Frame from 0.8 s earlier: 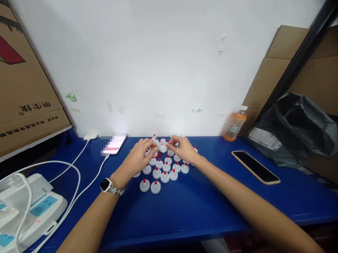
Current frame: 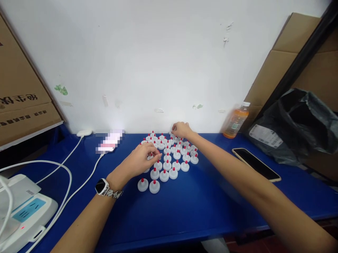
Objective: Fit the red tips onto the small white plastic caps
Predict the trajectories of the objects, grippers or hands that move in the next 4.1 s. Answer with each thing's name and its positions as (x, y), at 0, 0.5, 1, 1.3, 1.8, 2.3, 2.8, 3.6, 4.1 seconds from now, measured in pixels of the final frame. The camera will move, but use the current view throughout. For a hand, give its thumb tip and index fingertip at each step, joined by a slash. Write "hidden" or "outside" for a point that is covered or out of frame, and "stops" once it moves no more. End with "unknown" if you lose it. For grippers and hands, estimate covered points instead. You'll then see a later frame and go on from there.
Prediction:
small white plastic cap: (173, 134) (158, 143) (149, 146) (151, 148) (154, 149) (159, 148) (160, 148) (161, 141) (157, 134)
left hand: (162, 155)/(159, 160) (163, 150)/(161, 138) (154, 149)/(153, 144) (155, 152)/(155, 146) (160, 152)/(159, 147) (163, 154)/(164, 145) (164, 152)/(165, 143) (163, 149)/(156, 128) (155, 147)/(157, 141)
right hand: (173, 132)/(173, 132) (162, 139)/(161, 140) (162, 151)/(162, 152) (161, 151)/(161, 153) (165, 145)/(166, 145) (165, 147)/(163, 145) (166, 144)/(167, 144) (166, 135)/(169, 137) (158, 132)/(156, 133)

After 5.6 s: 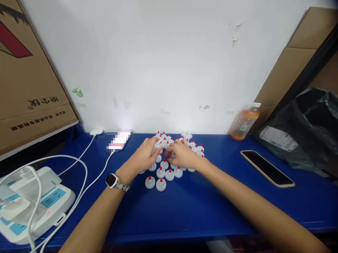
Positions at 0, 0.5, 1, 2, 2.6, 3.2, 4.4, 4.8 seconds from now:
small white plastic cap: (158, 145) (160, 146) (166, 147) (169, 151) (167, 150) hidden hidden hidden
small white plastic cap: hidden hidden hidden hidden hidden hidden (166, 143) (155, 145)
left hand: (162, 147)/(161, 143) (163, 148)/(162, 144) (168, 151)/(167, 148) (172, 156)/(170, 155) (164, 147)/(164, 141) (171, 140)/(171, 144) (169, 146)/(170, 141) (156, 148)/(157, 146)
right hand: (168, 160)/(167, 159) (167, 148)/(168, 150) (173, 141)/(169, 139) (171, 146)/(178, 148) (170, 148)/(172, 151) (183, 136)/(181, 137) (171, 139)/(168, 140) (166, 148)/(165, 150)

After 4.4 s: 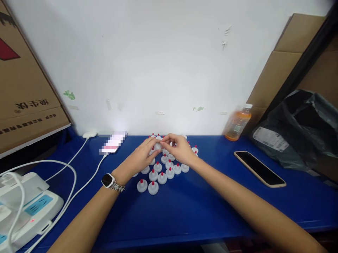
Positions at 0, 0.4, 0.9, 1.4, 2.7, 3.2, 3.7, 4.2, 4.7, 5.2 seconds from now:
small white plastic cap: (158, 145) (148, 148) (150, 146) (158, 150) hidden hidden hidden hidden hidden hidden
small white plastic cap: hidden hidden hidden hidden hidden hidden hidden (182, 136) (181, 131) (165, 149)
left hand: (161, 149)/(163, 143) (148, 150)/(150, 149) (151, 150)/(153, 148) (159, 156)/(161, 153) (147, 150)/(149, 151) (147, 151)/(149, 153) (159, 141)/(159, 145) (183, 136)/(180, 134) (183, 129)/(183, 131) (170, 153)/(171, 139)
right hand: (163, 141)/(161, 142) (159, 151)/(159, 152) (159, 141)/(160, 143) (161, 147)/(163, 149) (162, 152)/(161, 154) (154, 157)/(154, 158) (170, 134)/(171, 135) (196, 130)/(195, 131) (189, 134)/(188, 135) (173, 145)/(177, 149)

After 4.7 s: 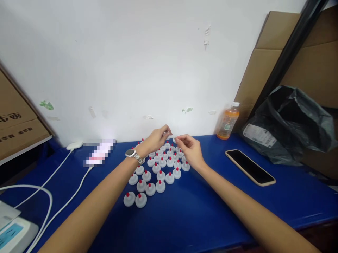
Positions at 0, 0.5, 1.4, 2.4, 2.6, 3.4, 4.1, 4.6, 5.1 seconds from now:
small white plastic cap: (168, 136) (151, 158) (144, 163) (149, 166) (150, 166) (154, 161) (158, 154) hidden hidden
left hand: (170, 134)/(171, 135) (156, 162)/(157, 146) (150, 164)/(152, 156) (156, 168)/(159, 161) (156, 168)/(159, 161) (158, 167)/(158, 150) (160, 169)/(160, 146) (153, 166)/(152, 167) (163, 156)/(161, 157)
right hand: (176, 139)/(176, 140) (156, 154)/(162, 157) (168, 165)/(167, 167) (170, 179)/(171, 177) (168, 177)/(171, 178) (153, 158)/(158, 161) (152, 164)/(161, 164) (162, 166)/(161, 168) (177, 140)/(176, 136)

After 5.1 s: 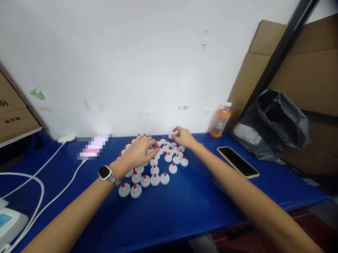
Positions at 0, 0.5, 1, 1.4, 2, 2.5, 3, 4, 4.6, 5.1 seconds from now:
small white plastic cap: (172, 135) (159, 142) (156, 152) (156, 153) (157, 153) (157, 153) (161, 145) hidden hidden hidden
bunch of white caps with red tips: (150, 162) (150, 162) (150, 162) (150, 162) (150, 162) (150, 162) (150, 162) (152, 150) (149, 145) (147, 146)
left hand: (159, 150)/(157, 151) (162, 148)/(162, 138) (160, 156)/(160, 151) (160, 157)/(160, 154) (161, 157)/(161, 150) (162, 158)/(162, 139) (163, 158)/(161, 136) (154, 168)/(146, 148) (153, 158)/(144, 139) (169, 154)/(168, 140)
right hand: (173, 137)/(172, 133) (163, 137)/(162, 139) (167, 154)/(167, 152) (165, 151)/(165, 151) (159, 149)/(164, 150) (159, 146)/(164, 149) (159, 146)/(165, 151) (149, 163)/(149, 148) (148, 153)/(149, 137) (166, 152)/(168, 139)

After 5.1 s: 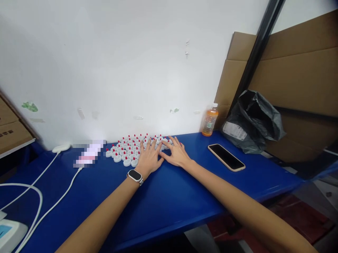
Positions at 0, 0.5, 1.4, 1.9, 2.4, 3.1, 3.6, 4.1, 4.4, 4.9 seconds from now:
small white plastic cap: hidden hidden (144, 155) (136, 156) (144, 159) (145, 163) (154, 153) (150, 158) (150, 162) (148, 162)
small red tip: hidden hidden hidden hidden hidden hidden hidden (142, 161) (142, 161) (142, 147)
bunch of white caps with red tips: (143, 149) (135, 148) stops
left hand: (163, 156)/(162, 142) (152, 149)/(151, 139) (133, 157)/(136, 152) (130, 155)/(134, 152) (143, 157)/(143, 161) (144, 158)/(144, 166) (135, 147)/(137, 158) (140, 157)/(142, 156) (138, 157)/(139, 159) (140, 158)/(139, 151)
right hand: (160, 154)/(162, 141) (150, 147)/(150, 137) (145, 158)/(143, 153) (139, 157)/(140, 153) (146, 157)/(145, 156) (144, 150)/(149, 167) (155, 144)/(156, 153) (148, 159)/(148, 159) (148, 159)/(149, 156) (143, 149)/(144, 150)

